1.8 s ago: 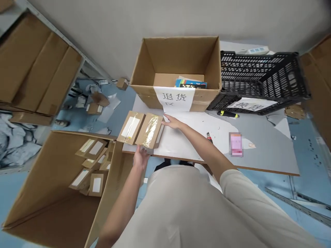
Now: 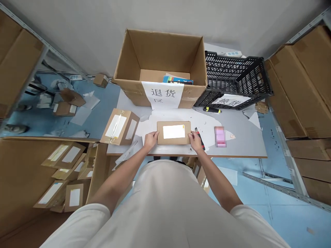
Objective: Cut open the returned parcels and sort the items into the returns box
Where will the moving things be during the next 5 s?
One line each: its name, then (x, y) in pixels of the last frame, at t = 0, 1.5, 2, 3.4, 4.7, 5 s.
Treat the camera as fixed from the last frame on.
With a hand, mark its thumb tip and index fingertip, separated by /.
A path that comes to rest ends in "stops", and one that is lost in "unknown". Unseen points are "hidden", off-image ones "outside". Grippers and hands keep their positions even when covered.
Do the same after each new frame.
red and black utility knife: (200, 139) (200, 139) (200, 139) (200, 139) (168, 132) (171, 132)
left hand: (158, 132)/(159, 135) (157, 141)/(158, 133) (158, 139)/(157, 133) (157, 133)/(157, 136) (163, 145)/(170, 140) (162, 145)/(169, 140)
right hand: (189, 135)/(189, 133) (189, 142)/(187, 135) (190, 139)/(187, 134) (188, 134)/(186, 138) (174, 135)/(164, 131) (177, 134)/(166, 131)

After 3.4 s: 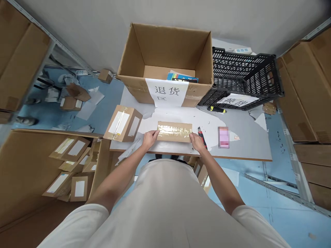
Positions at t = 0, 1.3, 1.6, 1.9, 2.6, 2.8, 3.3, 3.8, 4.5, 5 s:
red and black utility knife: (202, 138) (169, 131) (172, 131) (191, 132) (203, 140) (202, 139) (202, 144) (201, 139) (202, 143) (189, 129)
left hand: (159, 131)/(159, 134) (165, 143)/(172, 138) (164, 143)/(172, 138) (164, 143)/(172, 137) (173, 143)/(172, 124) (174, 141)/(171, 122) (174, 141)/(171, 122) (174, 141)/(171, 123) (178, 140)/(170, 120) (165, 140)/(164, 132)
right hand: (190, 134)/(188, 137) (177, 134)/(166, 129) (179, 133)/(168, 130) (199, 134)/(188, 131) (205, 144)/(205, 136) (203, 144)/(203, 136) (205, 149)/(202, 141) (202, 142)/(202, 135) (203, 148)/(202, 144) (191, 129)/(191, 129)

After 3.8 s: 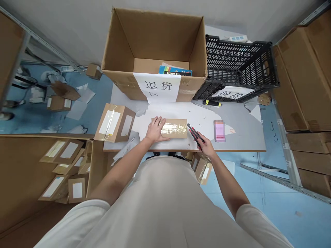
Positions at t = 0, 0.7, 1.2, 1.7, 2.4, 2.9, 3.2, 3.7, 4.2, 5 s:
red and black utility knife: (195, 135) (197, 139) (184, 125) (185, 143) (194, 129) (193, 131) (193, 131) (193, 141) (191, 129) (188, 130)
left hand: (169, 139)/(165, 120) (172, 137)/(163, 117) (159, 138)/(158, 130) (166, 117)/(165, 106) (160, 135)/(159, 118) (165, 138)/(160, 118) (165, 137)/(160, 118) (165, 137)/(160, 118) (158, 138)/(145, 121) (151, 134)/(153, 132)
right hand: (197, 138)/(197, 131) (198, 144)/(197, 140) (186, 125)/(186, 125) (186, 144)/(186, 144) (195, 133)/(196, 126) (194, 134)/(195, 126) (194, 133)/(195, 126) (195, 145)/(192, 138) (188, 132)/(190, 131) (186, 135)/(188, 132)

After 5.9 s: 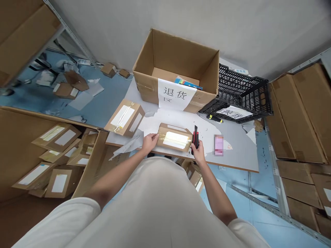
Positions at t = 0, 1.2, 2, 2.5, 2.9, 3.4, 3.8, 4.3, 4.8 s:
taped cardboard parcel with white labels: (174, 138) (175, 128) (176, 130) (178, 128) (178, 130) (178, 129) (179, 129) (175, 135) (174, 135)
red and black utility knife: (195, 138) (170, 124) (202, 136) (201, 140) (199, 141) (195, 152) (200, 145) (190, 135) (189, 150)
left hand: (158, 135)/(158, 136) (168, 138)/(172, 133) (164, 140)/(171, 135) (171, 140)/(173, 121) (173, 139)/(173, 120) (173, 139)/(172, 120) (175, 137)/(169, 122) (168, 144)/(165, 136) (170, 122)/(171, 118)
right hand: (192, 143)/(194, 140) (175, 128)/(168, 122) (212, 139)/(199, 134) (200, 144)/(203, 137) (199, 145)/(200, 137) (193, 161)/(191, 151) (198, 148)/(198, 146) (189, 137)/(189, 137) (191, 150)/(189, 149)

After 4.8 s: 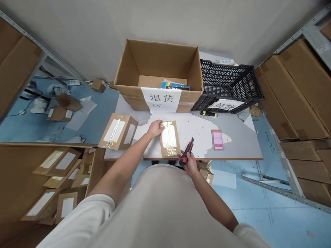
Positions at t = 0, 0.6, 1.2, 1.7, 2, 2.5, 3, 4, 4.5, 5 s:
red and black utility knife: (187, 152) (191, 136) (191, 141) (192, 145) (193, 149) (196, 139) (193, 140) (184, 141) stops
left hand: (163, 127)/(163, 122) (159, 139)/(162, 128) (167, 146)/(163, 128) (167, 145)/(163, 128) (167, 145)/(162, 128) (165, 140)/(163, 130) (163, 147)/(165, 141) (153, 147)/(155, 131) (156, 139)/(156, 134) (160, 149)/(155, 137)
right hand: (188, 151)/(187, 151) (192, 138)/(192, 134) (192, 144)/(192, 136) (194, 150)/(192, 141) (196, 155)/(193, 148) (194, 146)/(198, 139) (178, 138)/(177, 128) (174, 145)/(174, 143) (172, 144)/(171, 147) (182, 145)/(183, 144)

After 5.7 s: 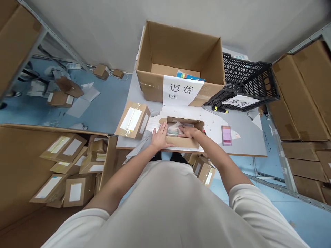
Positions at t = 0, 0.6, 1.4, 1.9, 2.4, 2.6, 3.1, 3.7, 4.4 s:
taped cardboard parcel with white labels: (182, 133) (182, 131) (180, 120) stops
white foam wrapping sheet: (177, 130) (178, 126) (200, 120) (191, 124) (189, 123) (185, 120) (184, 117) (154, 119) (164, 125)
tan book with colorful cover design: hidden hidden (191, 114) (190, 122) (184, 117) (180, 120) (192, 115) (213, 116) (205, 130)
left hand: (174, 144)/(168, 125) (176, 143)/(167, 123) (195, 125)/(193, 118) (177, 116)/(179, 116) (171, 118)/(173, 117) (168, 117)/(171, 117) (166, 105)/(169, 107) (163, 137)/(161, 125) (188, 138)/(191, 136)
right hand: (178, 137)/(178, 129) (187, 126)/(181, 123) (195, 147)/(191, 131) (209, 125)/(208, 116) (188, 133)/(178, 129) (200, 120)/(195, 111) (204, 122)/(202, 111) (221, 124)/(221, 119) (222, 101)/(213, 91)

